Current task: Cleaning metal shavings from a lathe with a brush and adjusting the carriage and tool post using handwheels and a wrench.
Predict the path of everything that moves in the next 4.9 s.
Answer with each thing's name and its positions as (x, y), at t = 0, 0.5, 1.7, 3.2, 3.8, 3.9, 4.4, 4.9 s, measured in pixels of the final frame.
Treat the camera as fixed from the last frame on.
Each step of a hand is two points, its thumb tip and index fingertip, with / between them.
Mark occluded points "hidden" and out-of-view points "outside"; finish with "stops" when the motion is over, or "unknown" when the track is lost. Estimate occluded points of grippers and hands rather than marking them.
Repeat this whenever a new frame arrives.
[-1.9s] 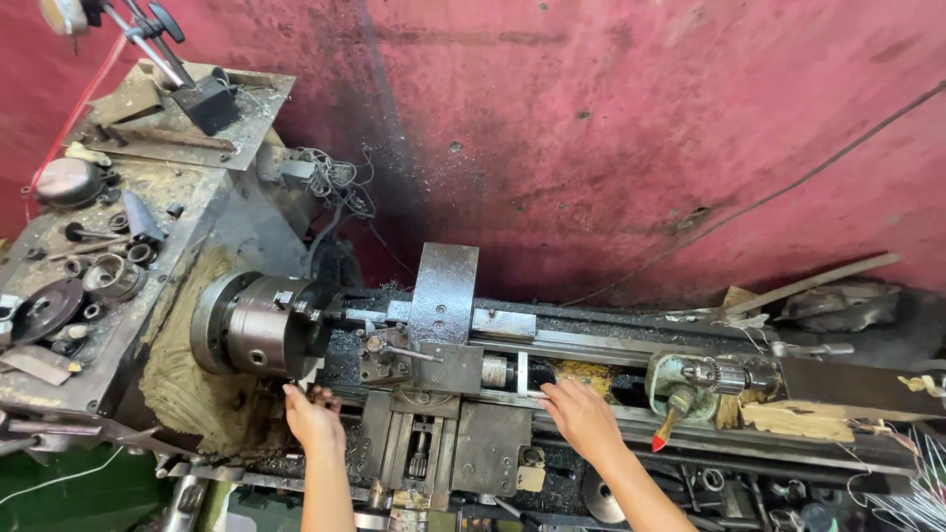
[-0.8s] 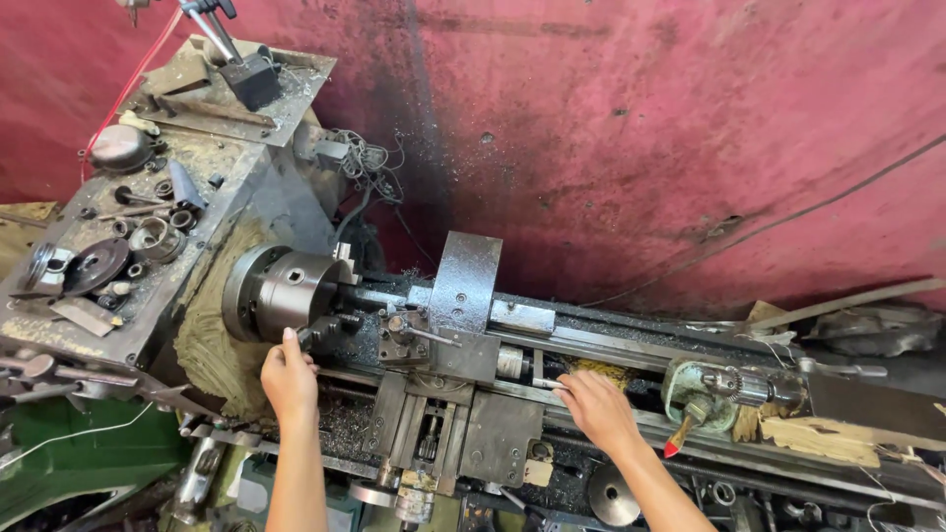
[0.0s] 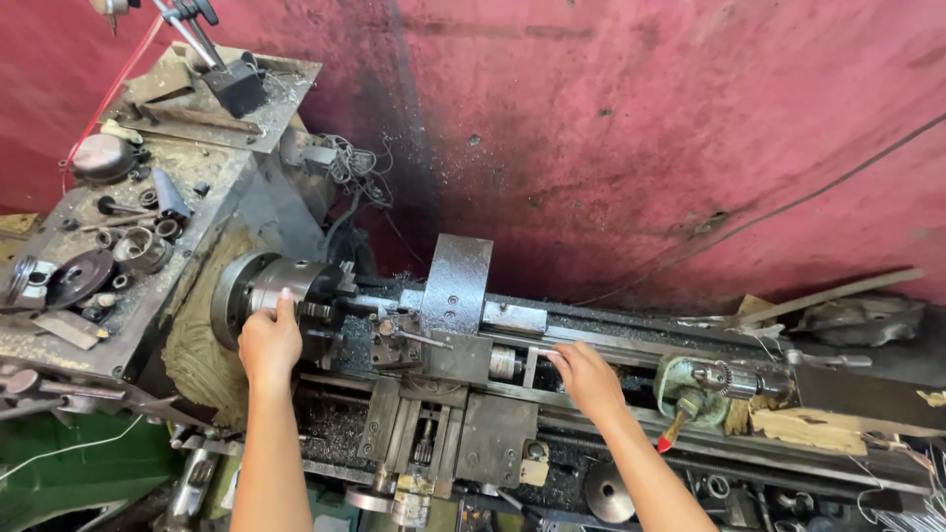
left hand: (287, 295)/(288, 321) (279, 361)/(287, 375) (318, 361)/(338, 359) (277, 338)/(277, 353) (304, 366)/(320, 364) stops
right hand: (552, 358)/(555, 349) (550, 354)/(551, 352) (543, 395)/(551, 384) (547, 398)/(552, 390) (535, 397)/(549, 396) (536, 397)/(548, 396) (538, 397)/(546, 394) (536, 397)/(554, 397)

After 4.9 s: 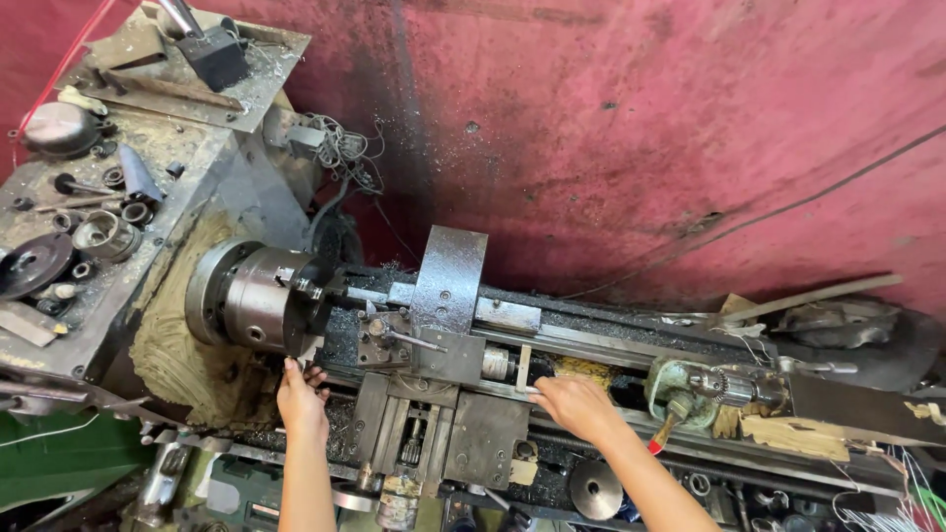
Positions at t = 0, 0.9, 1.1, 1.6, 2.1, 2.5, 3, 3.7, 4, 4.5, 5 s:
left hand: (287, 362)/(304, 362) (287, 363)/(304, 364) (287, 363)/(303, 362) (286, 362)/(306, 362) (286, 361)/(308, 363) (267, 357)/(293, 368) (321, 273)/(303, 282) (283, 359)/(300, 358) (281, 360)/(298, 362) (267, 348)/(286, 366) (310, 300)/(289, 294)
right hand: (531, 399)/(549, 399) (539, 358)/(556, 359) (539, 366)/(556, 369) (537, 395)/(545, 402) (538, 384)/(543, 386) (546, 368)/(548, 363) (550, 369)/(554, 355) (548, 364)/(551, 365) (541, 372)/(554, 377) (539, 395)/(547, 394) (543, 379)/(549, 371)

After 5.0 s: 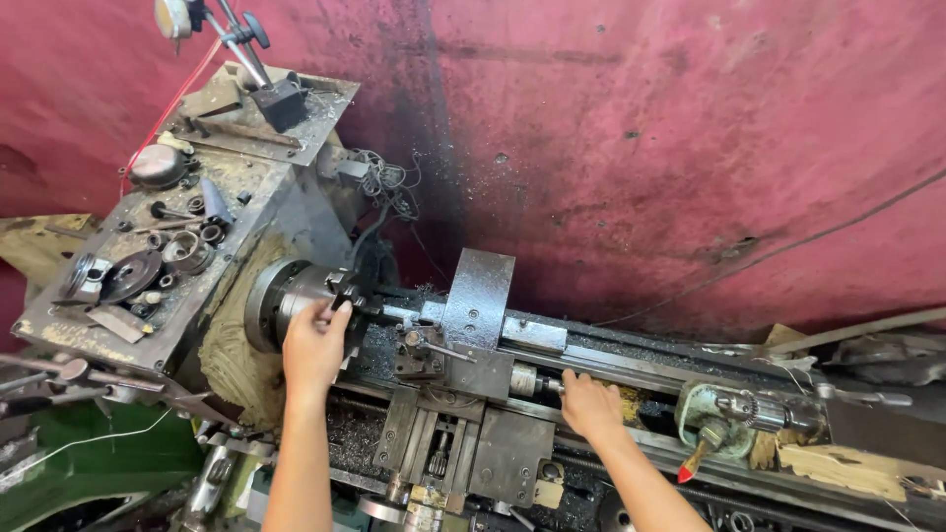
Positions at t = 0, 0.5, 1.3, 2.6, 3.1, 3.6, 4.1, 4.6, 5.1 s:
left hand: (346, 308)/(328, 303) (318, 382)/(331, 382) (323, 371)/(334, 375) (313, 361)/(325, 382) (316, 305)/(312, 324) (334, 387)/(347, 391) (338, 372)/(353, 367) (338, 371)/(349, 370) (337, 371)/(343, 365)
right hand: (564, 396)/(570, 388) (562, 394)/(567, 385) (559, 398)/(568, 408) (562, 394)/(573, 391) (575, 371)/(580, 369) (577, 391)/(586, 391) (577, 406)/(577, 410) (584, 378)/(584, 379) (576, 406)/(576, 415)

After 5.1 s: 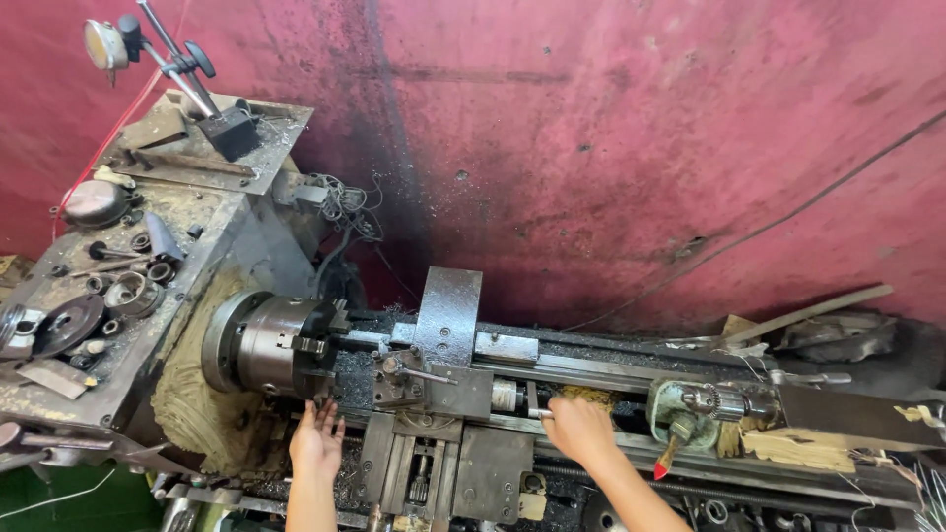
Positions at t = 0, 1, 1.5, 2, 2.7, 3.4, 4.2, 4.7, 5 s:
left hand: (308, 405)/(314, 399) (301, 408)/(311, 406) (268, 383)/(287, 404) (284, 317)/(275, 340) (290, 416)/(293, 404) (296, 406)/(310, 404) (286, 407)/(299, 412) (290, 352)/(302, 356) (279, 407)/(268, 403)
right hand: (554, 418)/(555, 427) (554, 394)/(553, 396) (564, 392)/(557, 388) (555, 423)/(560, 427) (558, 404)/(553, 403) (560, 425)/(562, 435) (560, 408)/(555, 404) (548, 408)/(552, 406) (552, 410)/(553, 406)

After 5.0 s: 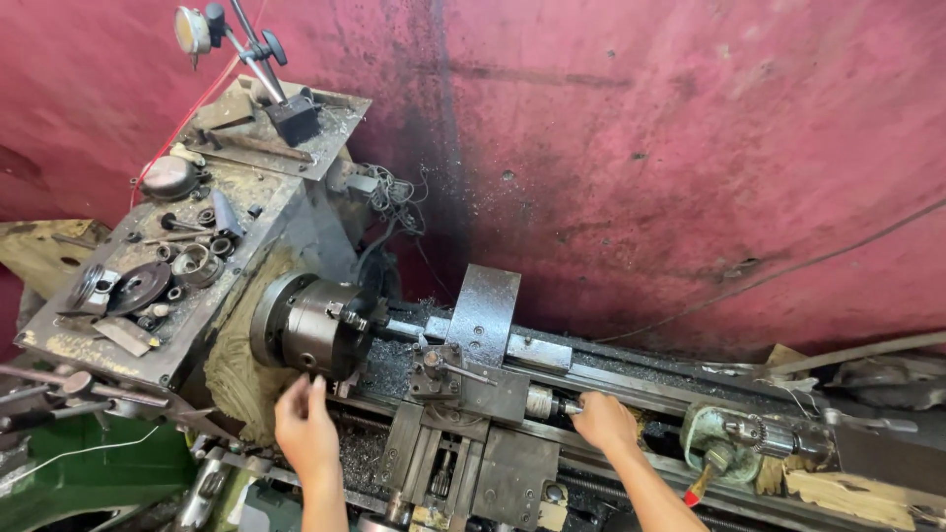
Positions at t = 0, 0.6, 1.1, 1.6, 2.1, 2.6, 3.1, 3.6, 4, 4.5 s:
left hand: (316, 382)/(306, 377) (336, 391)/(348, 387) (339, 389)/(342, 395) (337, 387)/(340, 391) (335, 388)/(339, 392) (323, 387)/(328, 391) (297, 380)/(283, 377) (323, 385)/(337, 387) stops
right hand: (579, 418)/(581, 414) (567, 416)/(578, 415) (595, 401)/(592, 403) (589, 432)/(584, 415) (591, 423)/(589, 426) (597, 412)/(586, 409) (591, 410)/(585, 407) (585, 410)/(587, 414) (595, 426)/(591, 433) (590, 431)/(584, 423)

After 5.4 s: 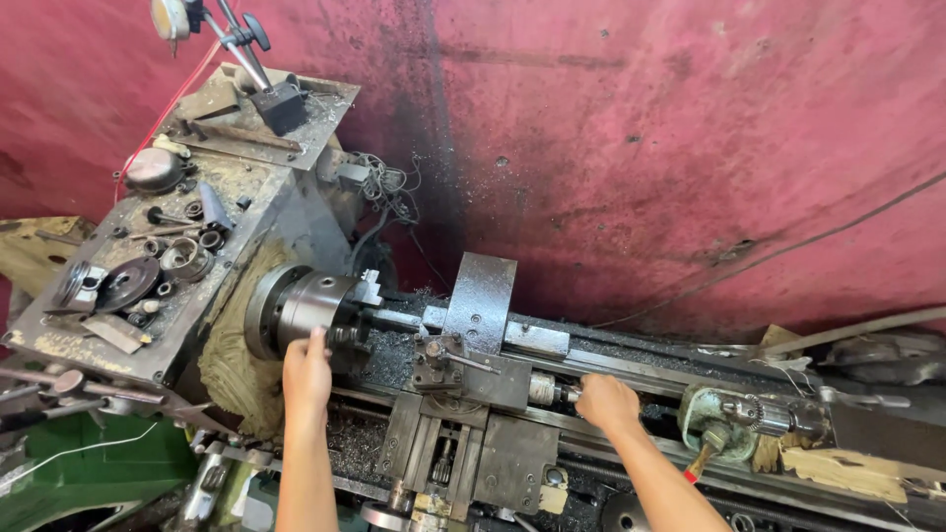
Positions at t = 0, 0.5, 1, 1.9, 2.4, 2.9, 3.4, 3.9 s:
left hand: (315, 327)/(324, 347) (316, 379)/(314, 384) (332, 378)/(348, 375) (322, 381)/(333, 383) (322, 309)/(324, 313) (323, 384)/(339, 380) (332, 376)/(339, 374) (330, 373)/(344, 376)
right hand: (581, 397)/(586, 398) (598, 405)/(588, 402) (597, 382)/(595, 385) (594, 402)/(588, 399) (593, 403)/(586, 395) (597, 403)/(584, 385) (596, 387)/(594, 390) (586, 421)/(592, 423)

